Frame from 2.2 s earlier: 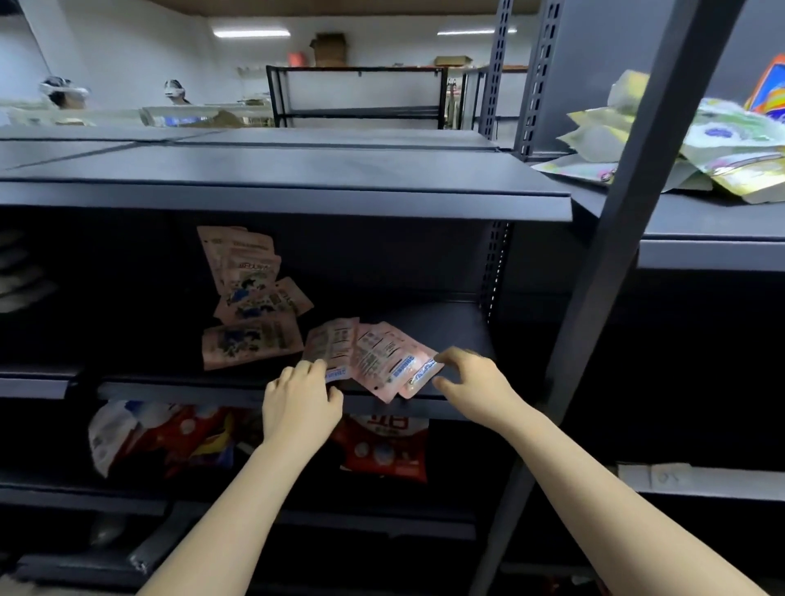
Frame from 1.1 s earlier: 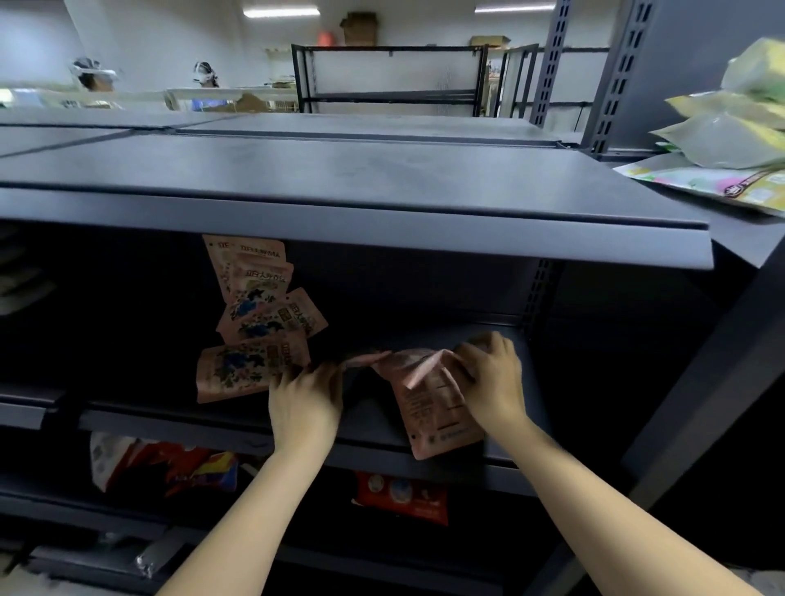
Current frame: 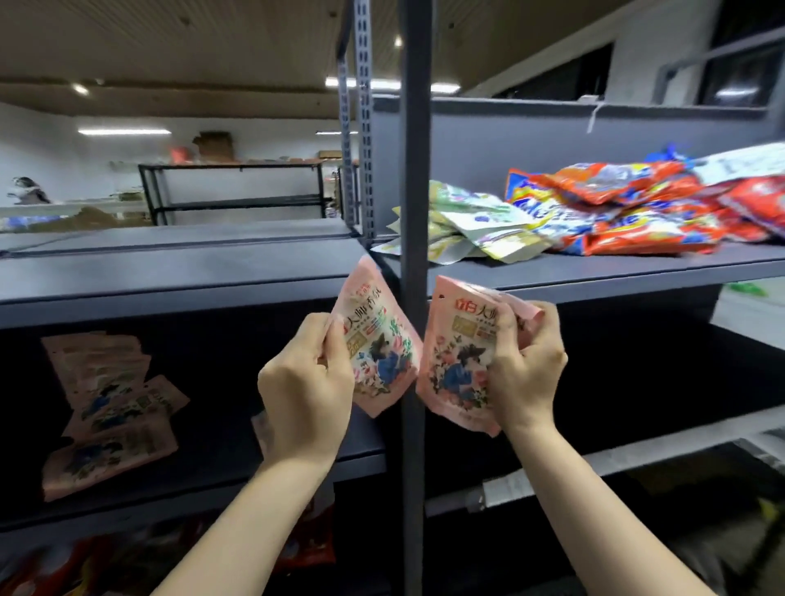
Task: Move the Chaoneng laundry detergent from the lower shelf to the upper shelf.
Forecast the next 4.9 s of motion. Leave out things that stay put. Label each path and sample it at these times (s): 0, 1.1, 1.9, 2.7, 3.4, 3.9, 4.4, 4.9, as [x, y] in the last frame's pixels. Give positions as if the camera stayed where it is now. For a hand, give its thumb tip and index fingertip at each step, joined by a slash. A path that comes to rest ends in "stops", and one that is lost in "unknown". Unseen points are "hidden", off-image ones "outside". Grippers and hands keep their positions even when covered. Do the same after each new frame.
pink detergent pouch: [377, 338] [474, 271] [482, 270] stops
pink detergent pouch: [470, 354] [511, 250] [547, 262] stops
pink detergent pouch: [263, 430] [263, 430] [263, 430] [263, 430] [263, 430] [279, 430] [269, 420] [258, 405]
pink detergent pouch: [108, 455] [108, 455] [108, 455] [108, 455] [108, 455] [118, 451] [135, 453] [176, 463]
left hand: [330, 316]/[337, 340] [487, 257]/[463, 250] [491, 266]/[484, 261] [386, 402]/[372, 397] [178, 441]/[168, 426] [133, 470]/[123, 431] [155, 458]/[139, 432] [188, 498]/[187, 438]
right hand: [506, 302]/[508, 311] [526, 251]/[515, 243] [530, 277]/[527, 258] [432, 417]/[416, 392] [282, 458]/[291, 426] [292, 485]/[283, 438] [274, 433]/[279, 436] [264, 382]/[267, 383]

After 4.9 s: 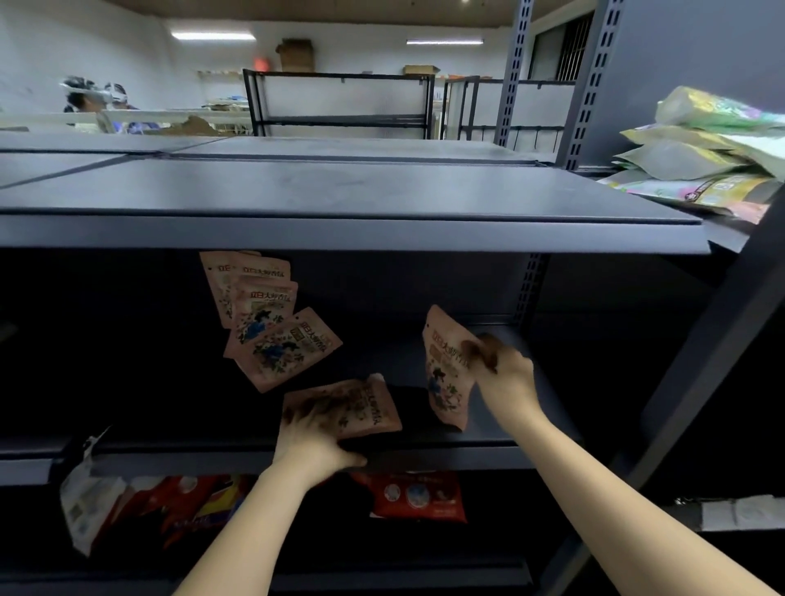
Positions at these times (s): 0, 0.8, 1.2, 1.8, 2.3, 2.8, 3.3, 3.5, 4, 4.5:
pink detergent pouch: [449, 367] [534, 345] [746, 325] outside outside outside outside outside outside hidden
pink detergent pouch: [343, 409] [425, 336] [624, 308] outside outside outside outside outside outside hidden
left hand: [371, 457]/[357, 386] [428, 363]/[410, 358] [643, 319]/[619, 339] outside outside outside outside outside/[772, 312] [464, 486]/[435, 441] [284, 463]/[272, 430]
right hand: [467, 345]/[464, 344] [556, 346]/[546, 334] outside outside outside outside outside outside [605, 509]/[574, 429] [415, 465]/[397, 412]

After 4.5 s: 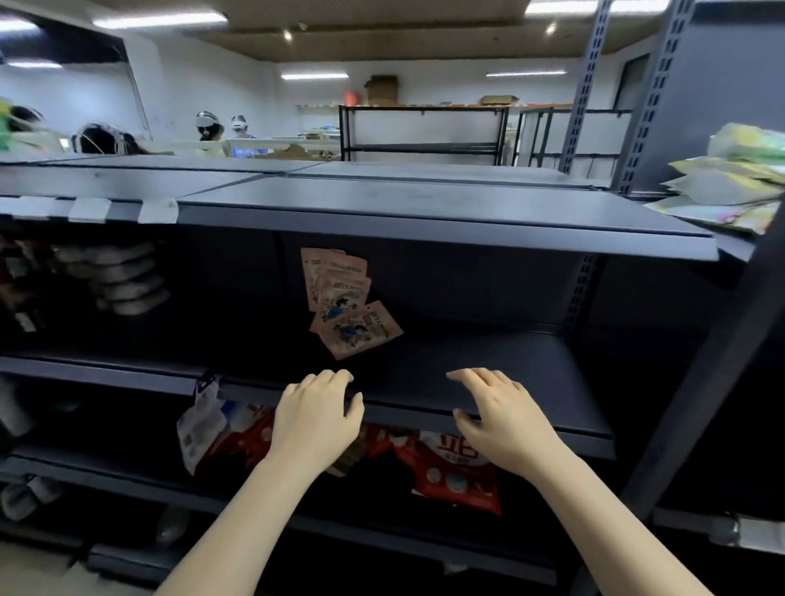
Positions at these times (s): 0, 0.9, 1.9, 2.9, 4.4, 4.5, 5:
pink detergent pouch: [358, 331] [358, 331] [356, 337] [366, 329] [655, 382] [725, 390] outside
pink detergent pouch: [340, 300] [340, 300] [324, 311] [320, 314] [498, 338] [542, 336] outside
left hand: [361, 385]/[353, 366] [320, 328]/[313, 322] [326, 325]/[333, 315] [317, 309]/[323, 314] [477, 332]/[483, 352] [524, 329]/[534, 348] outside
right hand: [454, 401]/[445, 364] [368, 352]/[378, 331] [343, 341]/[384, 320] [361, 333]/[361, 323] [667, 383]/[659, 366] [742, 391]/[734, 374] outside

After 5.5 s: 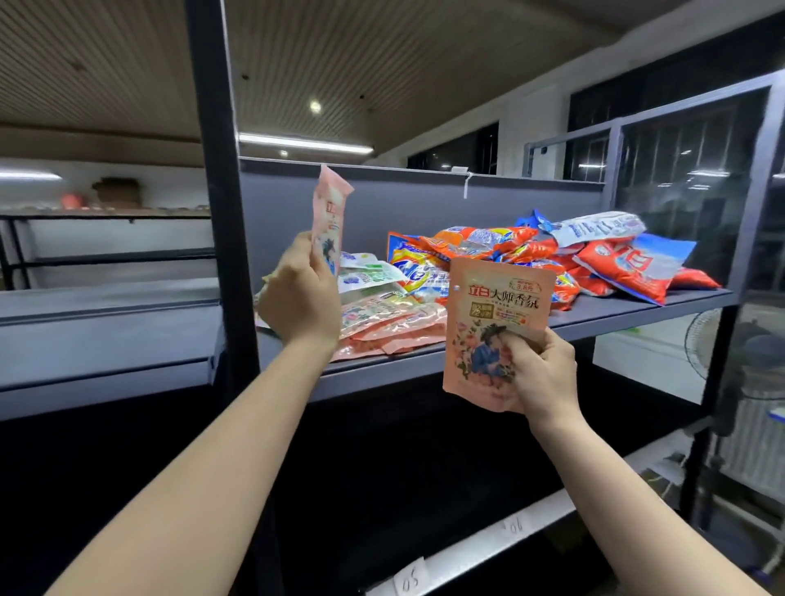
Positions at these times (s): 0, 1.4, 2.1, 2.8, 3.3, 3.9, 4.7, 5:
pink detergent pouch: [495, 334] [405, 311] [402, 305] [402, 305] hidden hidden hidden hidden
pink detergent pouch: [329, 227] [369, 305] [350, 310] [350, 310] hidden hidden hidden hidden
left hand: [306, 238]/[306, 235] [369, 312]/[356, 310] [265, 453]/[248, 430] outside outside outside outside outside
right hand: [502, 326]/[496, 320] [428, 318]/[415, 292] [351, 463]/[329, 417] outside/[14, 589] outside outside outside outside

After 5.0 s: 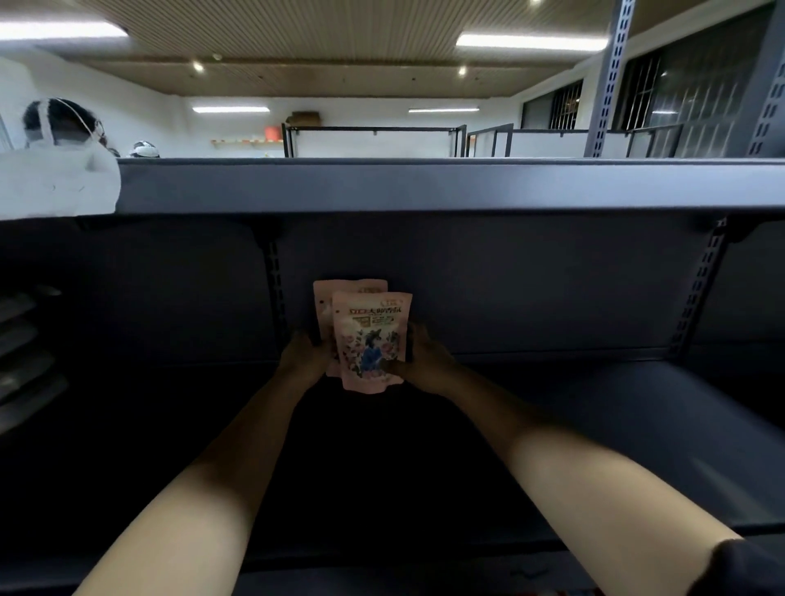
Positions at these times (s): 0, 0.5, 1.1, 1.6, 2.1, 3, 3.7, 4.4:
pink detergent pouch: [370, 342] [391, 347] [481, 346] [584, 380] outside outside outside outside
pink detergent pouch: [329, 320] [347, 334] [367, 340] [452, 387] [676, 443] outside outside outside
left hand: [335, 328]/[312, 327] [338, 333]/[331, 339] [336, 327]/[337, 354] [411, 371]/[416, 407] [713, 436]/[711, 507] unknown
right hand: [374, 362]/[401, 319] [400, 350]/[407, 349] [511, 347]/[499, 353] [643, 394]/[624, 397] outside unknown

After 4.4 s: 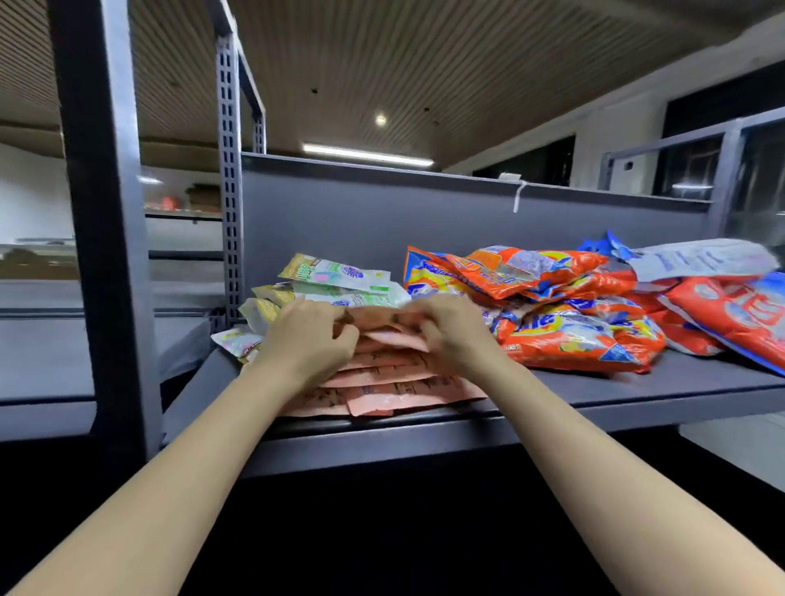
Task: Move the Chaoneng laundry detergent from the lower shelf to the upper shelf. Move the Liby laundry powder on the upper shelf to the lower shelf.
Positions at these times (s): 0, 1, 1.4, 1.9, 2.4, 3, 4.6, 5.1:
pink detergent pouch: [405, 334] [426, 341] [399, 335] [399, 335] [399, 335] hidden hidden hidden
pink detergent pouch: [362, 320] [323, 322] [341, 315] [341, 315] hidden hidden hidden hidden
red and blue Liby powder bag: [736, 316] [736, 316] [736, 316] [736, 316] [736, 316] [736, 316] outside outside
white-backed Liby powder bag: [699, 261] [699, 261] [699, 261] [699, 261] [699, 261] [699, 261] [728, 256] [738, 258]
left hand: [349, 325]/[352, 325] [436, 344]/[424, 325] [550, 467]/[536, 440] [735, 586]/[704, 557] outside outside [700, 249]/[687, 249] [779, 241]/[677, 238]
right hand: [419, 316]/[399, 316] [473, 367]/[467, 338] [600, 480]/[590, 429] outside outside outside outside outside

